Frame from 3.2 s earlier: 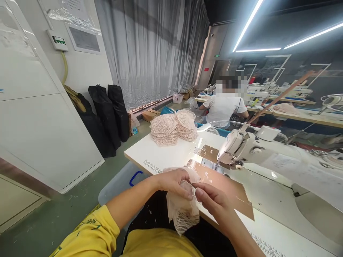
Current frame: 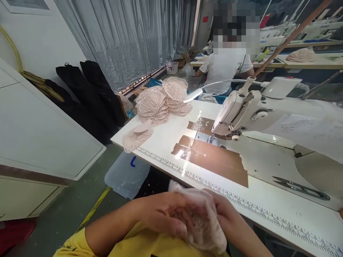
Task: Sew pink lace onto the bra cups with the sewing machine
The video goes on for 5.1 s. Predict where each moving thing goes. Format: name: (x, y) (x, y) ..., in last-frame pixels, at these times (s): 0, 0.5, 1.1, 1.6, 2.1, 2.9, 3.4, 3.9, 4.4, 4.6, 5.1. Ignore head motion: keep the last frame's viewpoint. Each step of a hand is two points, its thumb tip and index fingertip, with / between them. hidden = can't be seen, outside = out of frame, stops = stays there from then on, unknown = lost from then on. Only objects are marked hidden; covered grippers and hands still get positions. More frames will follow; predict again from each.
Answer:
pink lace bra cup: (199, 218) (198, 198) (191, 169) (193, 161) (196, 162) (197, 156) (194, 161) (196, 163) (198, 160) (199, 163) (195, 151)
left hand: (187, 223)/(200, 208) (188, 182)/(188, 188) (192, 154)/(186, 166) (189, 147)/(183, 156) (191, 142)/(182, 152) (179, 162)/(183, 159) (193, 160)/(192, 159) (197, 151)/(194, 157) (202, 150)/(200, 155) (206, 151)/(203, 156) (196, 136)/(191, 141)
right hand: (201, 206)/(196, 204) (202, 185)/(199, 168) (202, 168)/(198, 175) (199, 159)/(196, 163) (207, 155)/(203, 165) (203, 155)/(203, 159) (198, 154)/(199, 164) (203, 154)/(201, 155) (216, 152)/(208, 151) (207, 151)/(207, 159) (218, 146)/(215, 152)

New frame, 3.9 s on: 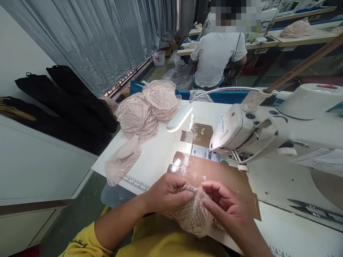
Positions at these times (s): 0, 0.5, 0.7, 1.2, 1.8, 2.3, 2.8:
pink lace bra cup: (194, 211) (196, 211) (198, 216) (192, 192) (186, 162) (193, 167) (191, 162)
left hand: (194, 195)/(191, 199) (200, 195)/(197, 198) (206, 199)/(202, 200) (190, 170)/(185, 172) (212, 178)/(206, 180) (209, 167)/(211, 164) (205, 163)/(210, 158)
right hand: (201, 197)/(200, 191) (219, 196)/(207, 188) (207, 194)/(207, 200) (220, 186)/(216, 185) (220, 176)/(209, 175) (223, 172)/(208, 163) (222, 173)/(208, 163)

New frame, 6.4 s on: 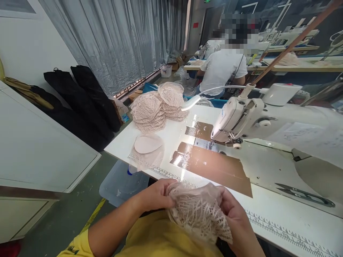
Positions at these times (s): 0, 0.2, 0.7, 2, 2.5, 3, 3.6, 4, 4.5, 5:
pink lace bra cup: (199, 212) (199, 210) (199, 197) (202, 198) (209, 188) (188, 137) (191, 149) (193, 150) (193, 146) (194, 141)
left hand: (179, 207)/(187, 197) (178, 201)/(183, 196) (169, 169)/(190, 175) (205, 192)/(203, 189) (213, 173)/(208, 178) (184, 130)/(178, 137) (210, 162)/(204, 165) (207, 153)/(211, 151) (208, 150)/(211, 146) (206, 148)/(210, 143)
right hand: (202, 207)/(206, 196) (209, 198)/(211, 182) (217, 191)/(214, 193) (209, 182)/(209, 190) (215, 170)/(216, 172) (240, 161)/(236, 160) (219, 161)/(209, 163) (222, 161)/(208, 153) stops

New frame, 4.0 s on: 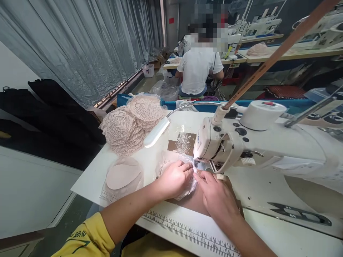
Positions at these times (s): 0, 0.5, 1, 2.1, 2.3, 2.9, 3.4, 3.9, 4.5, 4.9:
pink lace bra cup: (177, 173) (177, 168) (177, 161) (184, 208) (183, 204) (179, 186) (175, 178) (174, 181) (174, 179) (174, 177)
left hand: (191, 177)/(195, 172) (192, 172)/(196, 165) (190, 169)/(194, 161) (191, 192)/(198, 187) (190, 186)/(195, 177) (185, 176)/(195, 168) (187, 185)/(183, 189) (183, 188)/(184, 189) (182, 197)/(194, 193) (185, 199)/(197, 195)
right hand: (209, 184)/(194, 174) (208, 181)/(195, 171) (207, 182)/(195, 172) (207, 184)/(196, 176) (207, 183)/(196, 175) (205, 178)/(196, 172) (206, 189)/(195, 187) (204, 195)/(193, 192) (211, 209)/(195, 198) (210, 208)/(196, 197)

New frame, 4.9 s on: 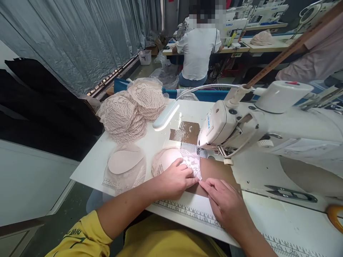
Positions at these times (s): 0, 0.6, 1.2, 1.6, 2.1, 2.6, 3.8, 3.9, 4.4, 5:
pink lace bra cup: (177, 164) (176, 165) (177, 164) (177, 158) (177, 151) (177, 145) (180, 165) stops
left hand: (189, 184)/(200, 180) (192, 171)/(198, 165) (188, 169)/(198, 161) (189, 161)/(197, 153) (190, 165)/(199, 161) (190, 155)/(198, 152) (191, 163)/(193, 160) (193, 166)/(197, 160) (192, 160)/(196, 155) (181, 148)/(181, 149)
right hand: (212, 191)/(199, 182) (215, 188)/(200, 178) (214, 183)/(199, 176) (211, 173)/(200, 172) (211, 171)/(198, 164) (211, 167)/(198, 157) (210, 162)/(201, 156) (210, 163)/(201, 156) (207, 166)/(199, 160) (196, 181)/(190, 177)

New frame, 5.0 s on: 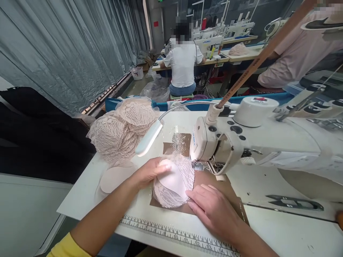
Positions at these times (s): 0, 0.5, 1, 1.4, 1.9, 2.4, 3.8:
pink lace bra cup: (174, 181) (174, 183) (174, 181) (175, 180) (175, 178) (174, 179) (176, 168)
left hand: (173, 166)/(174, 165) (177, 180)/(178, 175) (175, 179)/(167, 180) (170, 169)/(170, 167) (189, 186)/(190, 183) (188, 184)/(193, 180) (190, 179)/(194, 171)
right hand: (193, 200)/(187, 196) (198, 191)/(189, 188) (196, 195)/(187, 190) (193, 199)/(184, 195) (205, 188)/(193, 181) (204, 184)/(193, 176) (206, 180)/(195, 170)

